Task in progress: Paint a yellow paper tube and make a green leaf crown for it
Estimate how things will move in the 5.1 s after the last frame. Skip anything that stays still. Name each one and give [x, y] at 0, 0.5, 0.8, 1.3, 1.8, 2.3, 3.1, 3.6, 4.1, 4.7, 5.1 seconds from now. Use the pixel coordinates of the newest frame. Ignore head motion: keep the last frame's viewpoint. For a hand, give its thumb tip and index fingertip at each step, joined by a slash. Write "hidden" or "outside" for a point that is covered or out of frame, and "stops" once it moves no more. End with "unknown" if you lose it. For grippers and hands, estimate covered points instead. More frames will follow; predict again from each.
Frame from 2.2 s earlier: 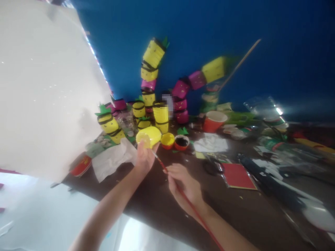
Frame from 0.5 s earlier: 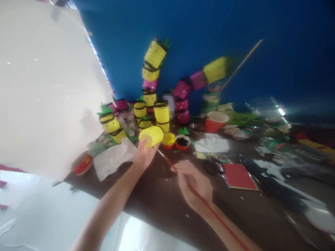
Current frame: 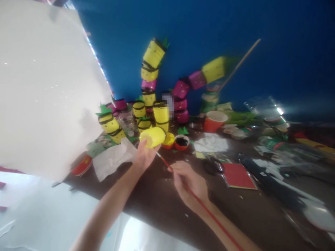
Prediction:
yellow painted tube with black rim: [152, 137] [150, 137] [146, 135] [144, 134] [144, 133] [141, 132] [144, 134] stops
long red paintbrush: [192, 193] [192, 193] [190, 187] [201, 149] [194, 139] [182, 181] [172, 190] [174, 190] stops
left hand: [145, 137]/[151, 131] [142, 136]/[149, 131] [137, 135]/[145, 130] [134, 134]/[144, 130] [130, 134]/[144, 128] [128, 135]/[143, 129] [134, 137]/[144, 130] stops
right hand: [177, 174]/[174, 174] [179, 175]/[176, 172] [179, 171]/[176, 165] [181, 142]/[178, 143] [176, 139]/[174, 142] [178, 171]/[172, 163] [165, 180]/[157, 171] [167, 179]/[160, 170] stops

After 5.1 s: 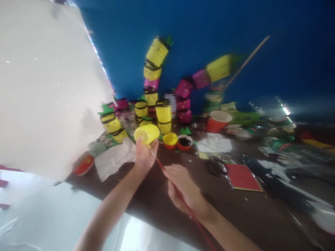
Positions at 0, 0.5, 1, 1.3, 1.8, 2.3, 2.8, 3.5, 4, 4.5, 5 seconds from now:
long red paintbrush: [178, 194] [173, 192] [179, 195] [184, 195] [194, 193] [194, 193] [182, 192] [181, 193] [183, 192] [187, 194] [187, 194]
right hand: [171, 182]/[164, 174] [168, 184]/[160, 174] [170, 183]/[164, 177] [173, 180]/[167, 178] [179, 177]/[172, 175] [181, 177]/[175, 175] [174, 182]/[167, 174] [173, 181]/[165, 174] [175, 181]/[167, 174] [178, 181]/[171, 175] [180, 180]/[172, 175]

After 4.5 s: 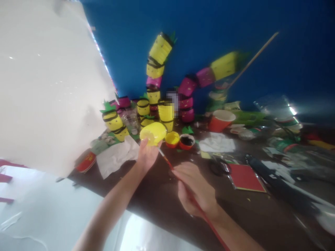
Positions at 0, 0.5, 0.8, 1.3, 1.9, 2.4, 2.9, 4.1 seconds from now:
long red paintbrush: [189, 193] [190, 193] [192, 194] [190, 193] [192, 193] [194, 193] [191, 193] [199, 192]
right hand: [181, 179]/[174, 174] [182, 179]/[175, 173] [183, 180]/[176, 175] [183, 179]/[175, 174] [185, 179]/[177, 173] [185, 179]/[178, 173] [184, 179]/[177, 173] [189, 178]/[183, 172]

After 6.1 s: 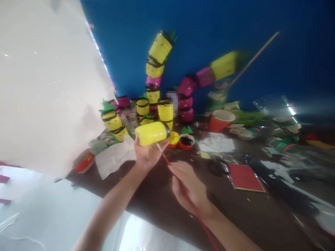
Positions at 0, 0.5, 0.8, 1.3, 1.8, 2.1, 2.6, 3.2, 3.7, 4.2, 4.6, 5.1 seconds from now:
yellow painted tube with black rim: [152, 133] [154, 135] [154, 135] [149, 133] [153, 132] [153, 133] [156, 132] [155, 131] [155, 133] [158, 134] [161, 135] [163, 136]
long red paintbrush: [183, 188] [192, 191] [196, 194] [198, 196] [199, 196] [231, 183] [238, 170] [235, 175] [244, 176] [256, 170] [257, 171] [258, 172]
left hand: [136, 134]/[154, 128] [138, 134]/[155, 127] [137, 135]/[155, 127] [133, 137]/[154, 126] [155, 147]/[140, 119] [155, 147]/[147, 120] [160, 147]/[153, 119] [160, 147]/[151, 119] [161, 150]/[149, 119] [163, 153]/[154, 121] [165, 152]/[158, 122] [166, 151]/[161, 124]
right hand: [178, 178]/[171, 171] [184, 176]/[178, 171] [187, 179]/[180, 174] [189, 183]/[181, 179] [187, 170]/[184, 161] [200, 159]/[199, 154] [198, 156]/[197, 156] [195, 159]/[195, 158] [200, 159]/[200, 160] [210, 153]/[210, 155] stops

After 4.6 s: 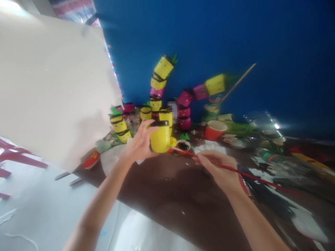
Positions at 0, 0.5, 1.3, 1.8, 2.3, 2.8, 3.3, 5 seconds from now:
yellow painted tube with black rim: [160, 137] [162, 139] [164, 140] [164, 140] [165, 140] [166, 140] [168, 141] [169, 145]
long red paintbrush: [230, 168] [230, 168] [234, 170] [236, 174] [240, 175] [241, 174] [249, 170] [240, 160]
left hand: [163, 152]/[159, 127] [163, 152]/[160, 129] [164, 150]/[165, 132] [166, 150]/[167, 134] [166, 148]/[169, 134] [169, 151]/[169, 133] [171, 157]/[170, 134] [169, 160]/[169, 137]
right hand: [196, 155]/[197, 156] [196, 155]/[196, 156] [204, 156]/[203, 156] [202, 157]/[202, 157] [207, 157]/[207, 156] [207, 157]/[208, 157] [216, 153]/[217, 152] [215, 145]/[210, 149]

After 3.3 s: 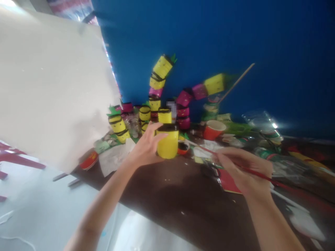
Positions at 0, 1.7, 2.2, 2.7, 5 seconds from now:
yellow painted tube with black rim: [167, 142] [168, 145] [165, 144] hidden [150, 148]
long red paintbrush: [249, 171] [240, 160] [240, 159] [222, 158] [185, 173]
right hand: [215, 153]/[216, 153] [215, 145]/[210, 149] [211, 144]/[208, 150] [193, 145]/[191, 145] [177, 162]/[169, 159]

